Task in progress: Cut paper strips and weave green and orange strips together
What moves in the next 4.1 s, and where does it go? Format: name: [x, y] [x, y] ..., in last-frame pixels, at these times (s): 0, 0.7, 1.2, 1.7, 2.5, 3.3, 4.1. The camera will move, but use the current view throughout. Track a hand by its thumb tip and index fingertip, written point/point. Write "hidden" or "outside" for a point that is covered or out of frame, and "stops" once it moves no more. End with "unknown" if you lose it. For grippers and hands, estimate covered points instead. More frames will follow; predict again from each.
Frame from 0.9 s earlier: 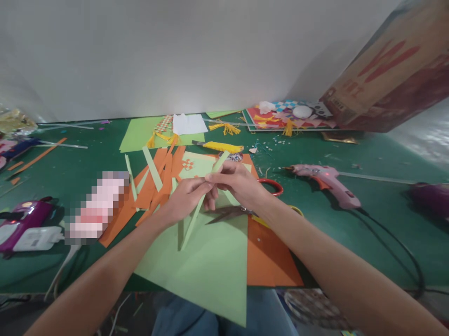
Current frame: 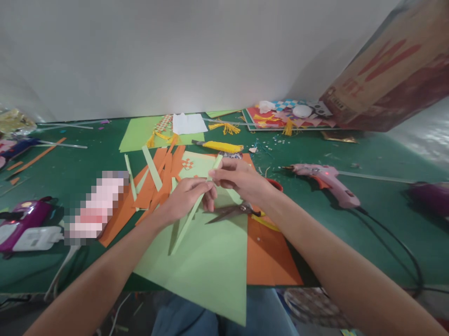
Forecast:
light green paper strip: [198, 203] [192, 209] [189, 212] [187, 220] [180, 219] [190, 225] [217, 233]
left hand: [214, 183]/[215, 199] [213, 183]/[214, 200] [213, 182]/[214, 197] [216, 183]/[216, 198] [213, 183]/[213, 199] [213, 176]/[220, 189] [211, 178]/[208, 189]
right hand: [206, 173]/[222, 179] [206, 172]/[224, 178] [205, 174]/[222, 178] [205, 177]/[222, 181] [210, 180]/[218, 182] [215, 169]/[217, 171] [213, 176]/[217, 178]

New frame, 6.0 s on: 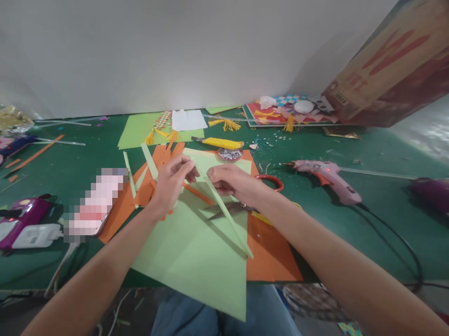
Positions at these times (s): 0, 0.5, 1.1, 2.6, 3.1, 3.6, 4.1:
light green paper strip: [222, 205] [217, 198] [210, 183] [170, 133] [168, 132] [173, 127] [158, 182]
left hand: [196, 162]/[195, 173] [210, 168]/[201, 180] [211, 169]/[201, 181] [205, 164]/[198, 178] [202, 162]/[197, 176] [200, 162]/[196, 175] [201, 163]/[200, 172]
right hand: [211, 180]/[224, 180] [211, 179]/[222, 180] [212, 179]/[222, 179] [212, 179]/[220, 180] [210, 178]/[218, 180] [200, 177]/[209, 187] [214, 154]/[223, 165]

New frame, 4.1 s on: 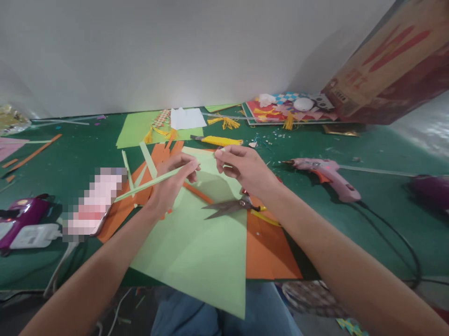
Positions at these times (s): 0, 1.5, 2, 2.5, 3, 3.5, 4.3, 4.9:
light green paper strip: [156, 181] [199, 192] [190, 211] [194, 217] [192, 215] [199, 217] [192, 216] [194, 218]
left hand: [199, 161]/[199, 170] [205, 175]/[209, 181] [204, 171]/[208, 177] [209, 172]/[210, 180] [214, 170]/[211, 182] [217, 166]/[213, 182] [208, 173]/[214, 184] [207, 167]/[209, 187]
right hand: [212, 153]/[221, 163] [206, 164]/[218, 171] [204, 166]/[216, 168] [208, 165]/[220, 173] [209, 161]/[217, 168] [205, 164]/[214, 170] [204, 166]/[210, 171] [202, 170]/[218, 173]

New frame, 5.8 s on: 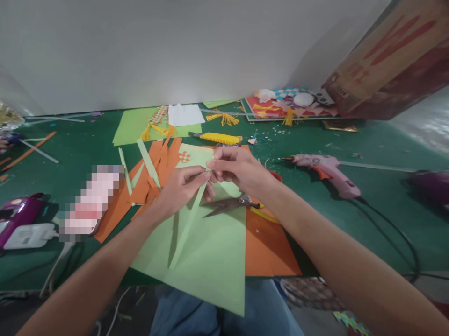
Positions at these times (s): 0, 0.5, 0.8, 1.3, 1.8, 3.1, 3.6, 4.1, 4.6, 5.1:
light green paper strip: [191, 217] [195, 209] [205, 222] [191, 216] [198, 217] [207, 181] [203, 187] [202, 191] [187, 213] [198, 201]
left hand: [213, 173]/[216, 186] [216, 175]/[216, 187] [216, 169]/[219, 184] [218, 173]/[212, 184] [215, 173]/[205, 185] [218, 177]/[210, 188] [217, 177]/[204, 190] [216, 169]/[211, 188] [211, 167]/[198, 181] [210, 166]/[203, 181]
right hand: [205, 165]/[219, 169] [211, 154]/[224, 159] [208, 157]/[218, 166] [206, 157]/[216, 166] [203, 163]/[215, 171] [213, 147]/[222, 154] [216, 148]/[228, 154] [221, 140]/[230, 149] [207, 152]/[215, 167] [208, 152]/[215, 164]

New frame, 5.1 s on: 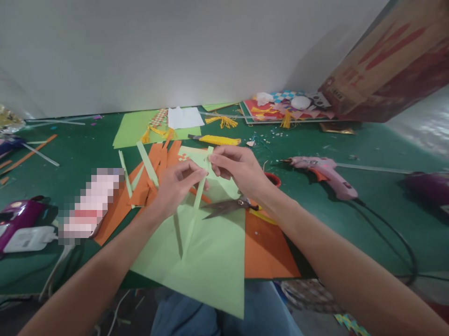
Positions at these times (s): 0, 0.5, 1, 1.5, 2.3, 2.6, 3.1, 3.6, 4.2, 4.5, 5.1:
light green paper strip: [197, 203] [202, 209] [192, 208] [190, 209] [188, 218] [190, 213] [193, 214] [194, 218] [189, 211] [192, 200] [213, 219]
left hand: [209, 169]/[202, 184] [203, 165]/[211, 179] [206, 167]/[208, 182] [207, 167]/[209, 184] [207, 168]/[208, 184] [208, 168]/[209, 182] [206, 170]/[206, 187] [207, 166]/[211, 184] [209, 170]/[211, 184] [211, 171]/[211, 187] [198, 161]/[197, 172]
right hand: [207, 155]/[214, 166] [203, 160]/[216, 172] [203, 160]/[213, 172] [205, 161]/[215, 171] [204, 161]/[212, 172] [202, 164]/[211, 172] [203, 159]/[217, 168] [200, 162]/[214, 172] [204, 160]/[211, 169] [209, 151]/[213, 160] [200, 165]/[208, 175]

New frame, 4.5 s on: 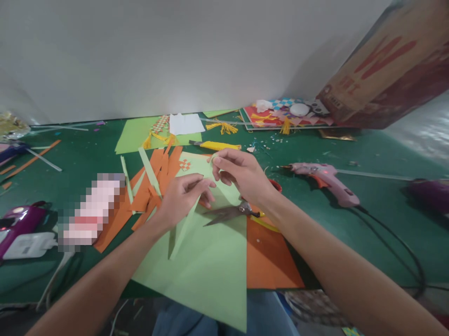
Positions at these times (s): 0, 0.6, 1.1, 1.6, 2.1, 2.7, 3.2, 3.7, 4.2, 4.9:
light green paper strip: [194, 207] [215, 227] [225, 227] [228, 165] [192, 152] [202, 152] [209, 151] [212, 151] [206, 144] [211, 136]
left hand: [213, 178]/[213, 194] [201, 168]/[199, 179] [203, 171]/[199, 176] [206, 177]/[210, 180] [212, 175]/[209, 181] [214, 189]/[207, 197] [213, 181]/[212, 193] [212, 179]/[211, 192] [211, 179]/[211, 189] [212, 182]/[211, 193]
right hand: [211, 158]/[215, 167] [202, 172]/[210, 181] [203, 176]/[209, 182] [215, 161]/[210, 163] [218, 171]/[192, 165] [207, 168]/[212, 175] [204, 172]/[211, 177] [204, 168]/[222, 178] [204, 171]/[214, 179] [202, 175]/[217, 180]

